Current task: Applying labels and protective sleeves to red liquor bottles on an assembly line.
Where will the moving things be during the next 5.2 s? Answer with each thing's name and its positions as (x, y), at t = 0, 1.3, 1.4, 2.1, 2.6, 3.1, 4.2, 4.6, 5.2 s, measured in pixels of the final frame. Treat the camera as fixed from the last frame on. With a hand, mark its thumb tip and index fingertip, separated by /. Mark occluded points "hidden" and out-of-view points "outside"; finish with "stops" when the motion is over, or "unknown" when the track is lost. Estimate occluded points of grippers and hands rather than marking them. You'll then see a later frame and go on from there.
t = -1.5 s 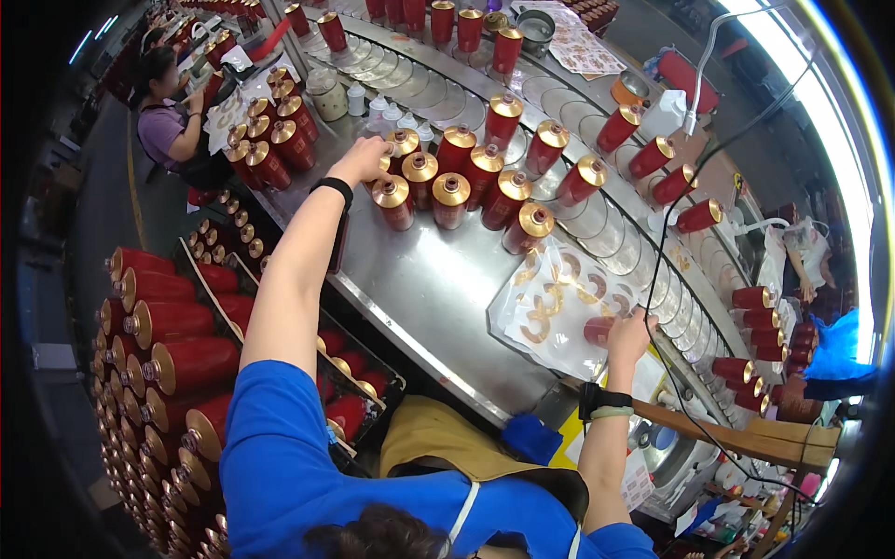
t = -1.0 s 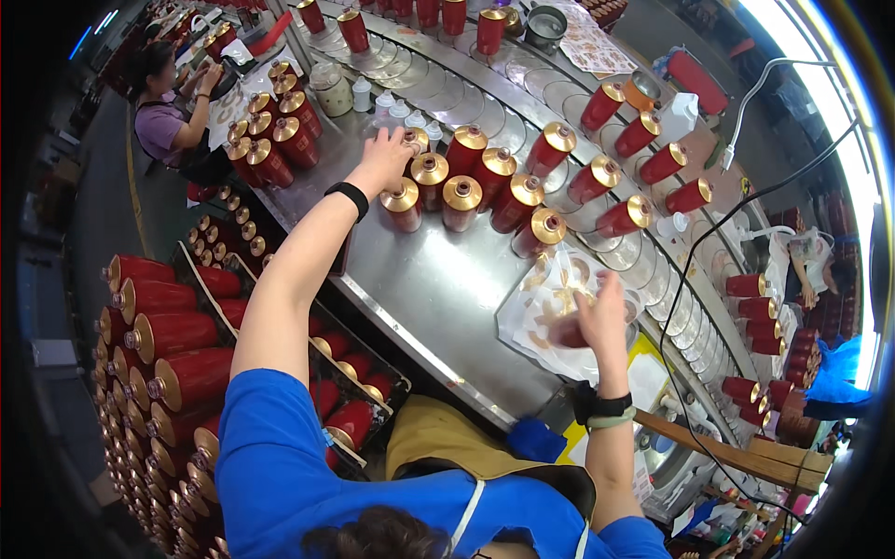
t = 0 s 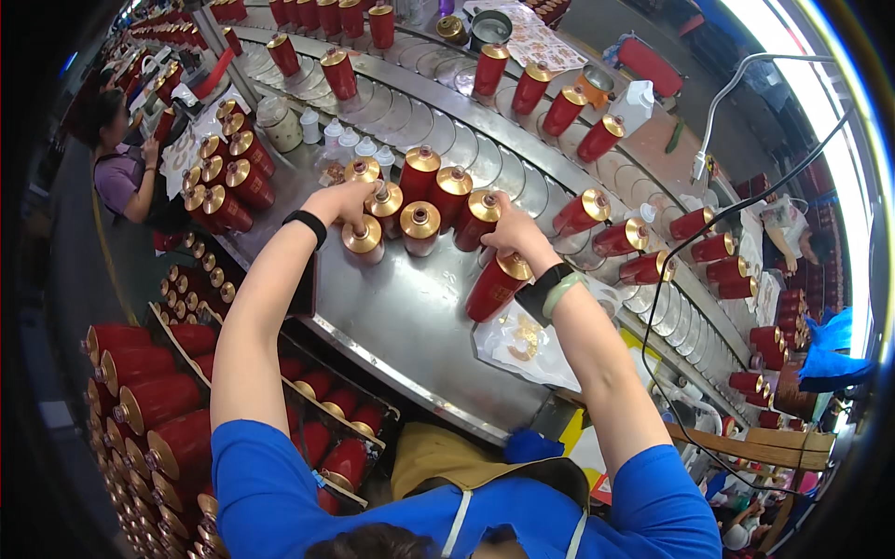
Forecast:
bunch of three red gold-topped bottles: (366, 218) (409, 316) (420, 333) outside outside outside outside stops
bunch of red gold-topped bottles: (495, 273) (523, 449) (529, 464) outside outside outside outside stops
left hand: (359, 235)/(377, 188) (386, 309)/(400, 247) (394, 321)/(408, 257) (612, 558)/(636, 530) outside outside outside outside outside
right hand: (490, 240)/(501, 196) (543, 470)/(541, 452) (547, 486)/(544, 469) outside outside outside outside stops

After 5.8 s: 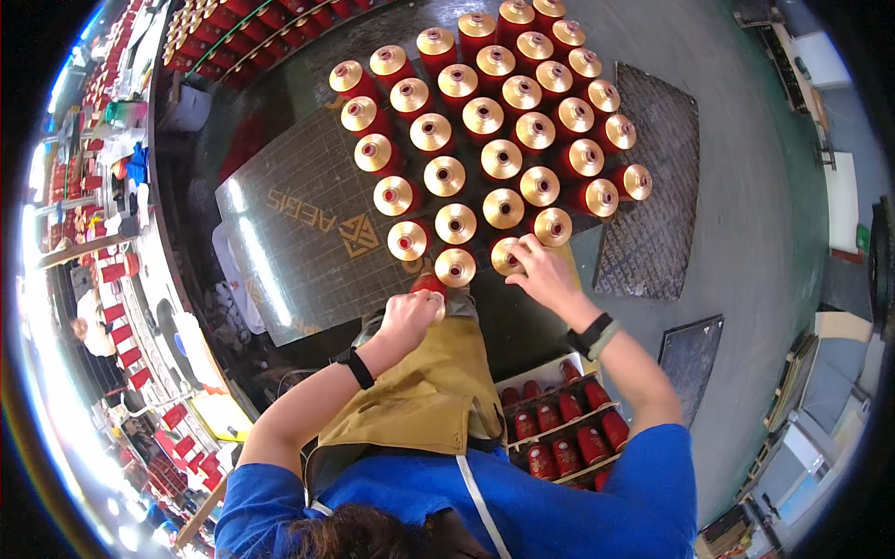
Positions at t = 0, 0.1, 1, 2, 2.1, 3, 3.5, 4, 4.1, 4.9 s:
bunch of three red gold-topped bottles: (450, 277) (447, 276) (368, 341) hidden hidden hidden hidden hidden hidden hidden
pair of red gold-topped bottles: hidden hidden hidden (311, 529) (311, 529) (314, 519) (314, 516) (314, 518) (304, 522) (228, 448)
pair of red gold-topped bottles: hidden hidden hidden (295, 526) (295, 526) (307, 519) (307, 517) (278, 517) (271, 515) (216, 421)
left hand: (424, 316)/(434, 303) (416, 308)/(425, 293) (343, 377)/(337, 362) (292, 506)/(297, 509) (294, 516)/(300, 523) (308, 522)/(315, 525) (312, 524)/(314, 525) (310, 527)/(313, 530) (300, 529)/(301, 532) (222, 458)/(225, 459)
right hand: (510, 276)/(512, 250) (507, 272)/(508, 251) (394, 338)/(388, 319) (259, 471)/(256, 471) (268, 486)/(266, 487) (308, 522)/(307, 521) (307, 520)/(306, 518) (282, 522)/(278, 520) (271, 520)/(269, 519) (217, 427)/(215, 424)

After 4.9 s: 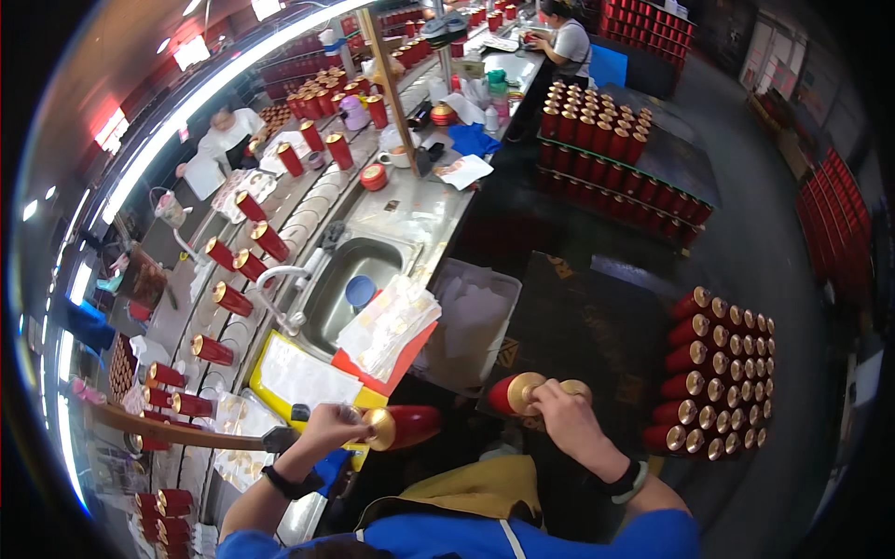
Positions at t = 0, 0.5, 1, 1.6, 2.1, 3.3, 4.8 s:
pair of red gold-topped bottles: (396, 426) (591, 289) (641, 258) (635, 254) (632, 249) (628, 247) (622, 242)
pair of red gold-topped bottles: (536, 397) (652, 306) (673, 270) (672, 270) (672, 270) (662, 268) (663, 270)
left hand: (374, 430)/(363, 431) (584, 285)/(570, 280) (641, 255)/(630, 251) (638, 245)/(624, 247) (633, 251)/(622, 250) (616, 237)/(617, 235) (602, 234)/(603, 229)
right hand: (536, 405)/(536, 399) (659, 305)/(655, 300) (676, 265)/(672, 261) (647, 259)/(648, 252) (643, 253)/(644, 249) (656, 262)/(658, 257) (681, 265)/(683, 266)

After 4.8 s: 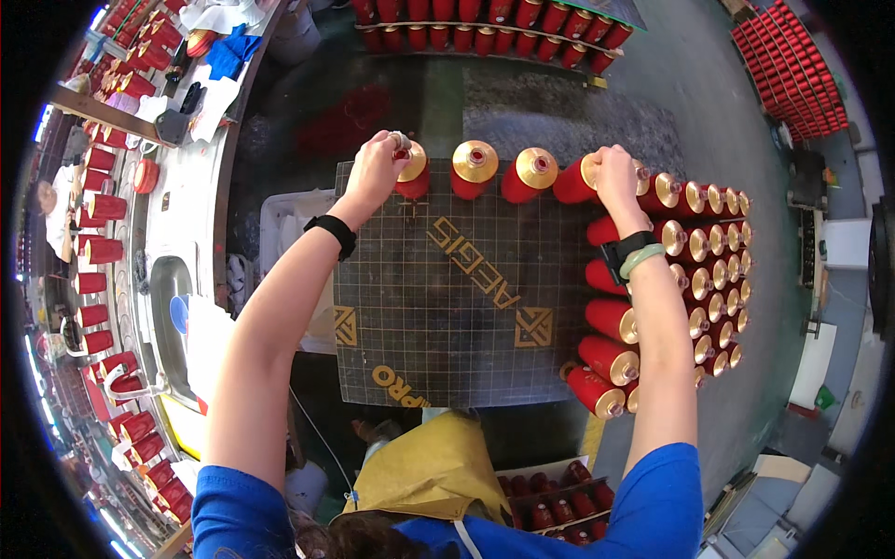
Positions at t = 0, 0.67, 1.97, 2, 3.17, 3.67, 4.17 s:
pair of red gold-topped bottles: (441, 170) (410, 189) hidden hidden hidden hidden hidden
pair of red gold-topped bottles: (557, 177) (520, 198) hidden hidden hidden hidden hidden
left hand: (404, 160)/(406, 148) (340, 376)/(327, 352) (343, 500)/(344, 498) (341, 498)/(343, 497) (315, 504)/(321, 499) (252, 543)/(249, 537) (187, 474)/(176, 482)
right hand: (593, 160)/(596, 160) (461, 303)/(467, 292) (372, 475)/(378, 473) (369, 473)/(375, 471) (328, 455)/(330, 447) (311, 501)/(310, 489) (169, 461)/(148, 444)

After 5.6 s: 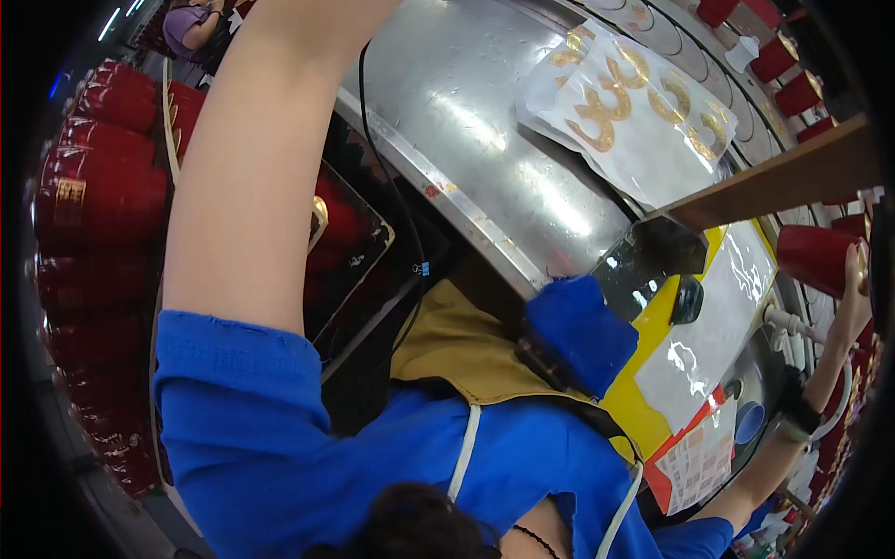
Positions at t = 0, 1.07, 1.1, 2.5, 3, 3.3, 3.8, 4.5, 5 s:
red bottle with gold shoulder: (818, 260) (543, 215) (543, 215) (565, 215) (567, 205) (562, 203) (567, 191) (569, 212) (570, 227)
curved gold decal: hidden hidden hidden (666, 171) (691, 192) (698, 224) (707, 333) (652, 313) (653, 297)
small black scraper: (685, 299) (685, 299) (685, 299) (694, 189) (702, 247) (704, 294) (694, 395) (639, 383) (646, 361)
left hand: outside (483, 113)/(442, 37) (480, 114)/(434, 36) (579, 256)/(565, 163) (583, 256)/(569, 158) (575, 258)/(567, 155) (539, 116)/(612, 160) (598, 287)/(563, 175) (582, 274)/(554, 178)
right hand: (851, 253)/(862, 252) (674, 262)/(702, 230) (724, 262)/(730, 248) (690, 193)/(680, 182) (705, 192)/(730, 189) (731, 209)/(726, 214) (715, 342)/(719, 318) (632, 333)/(654, 292) (637, 312)/(661, 271)

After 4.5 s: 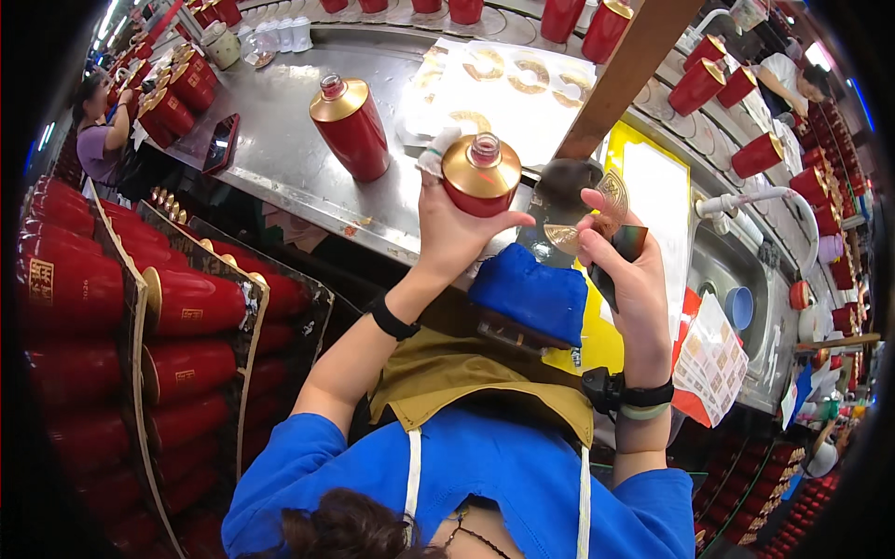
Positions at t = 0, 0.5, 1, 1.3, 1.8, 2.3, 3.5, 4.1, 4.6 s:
curved gold decal: (593, 214) (586, 198) (481, 214) (489, 217) (505, 151) (507, 142) (513, 141) stops
small black scraper: (618, 260) (614, 236) (578, 235) (566, 236) (558, 198) (560, 190) (569, 194) stops
left hand: (536, 221)/(463, 143) (517, 220)/(457, 150) (466, 212)/(446, 164) (466, 205)/(440, 149) (457, 166)/(433, 149) (463, 168)/(448, 135) (469, 170)/(454, 140) stops
right hand: (586, 234)/(584, 197) (579, 213)/(580, 174) (514, 237)/(517, 177) (516, 224)/(516, 192) (514, 183)/(524, 168) (520, 175)/(526, 154) (525, 174)/(531, 157) (530, 176)/(538, 161) (531, 175)/(538, 161)

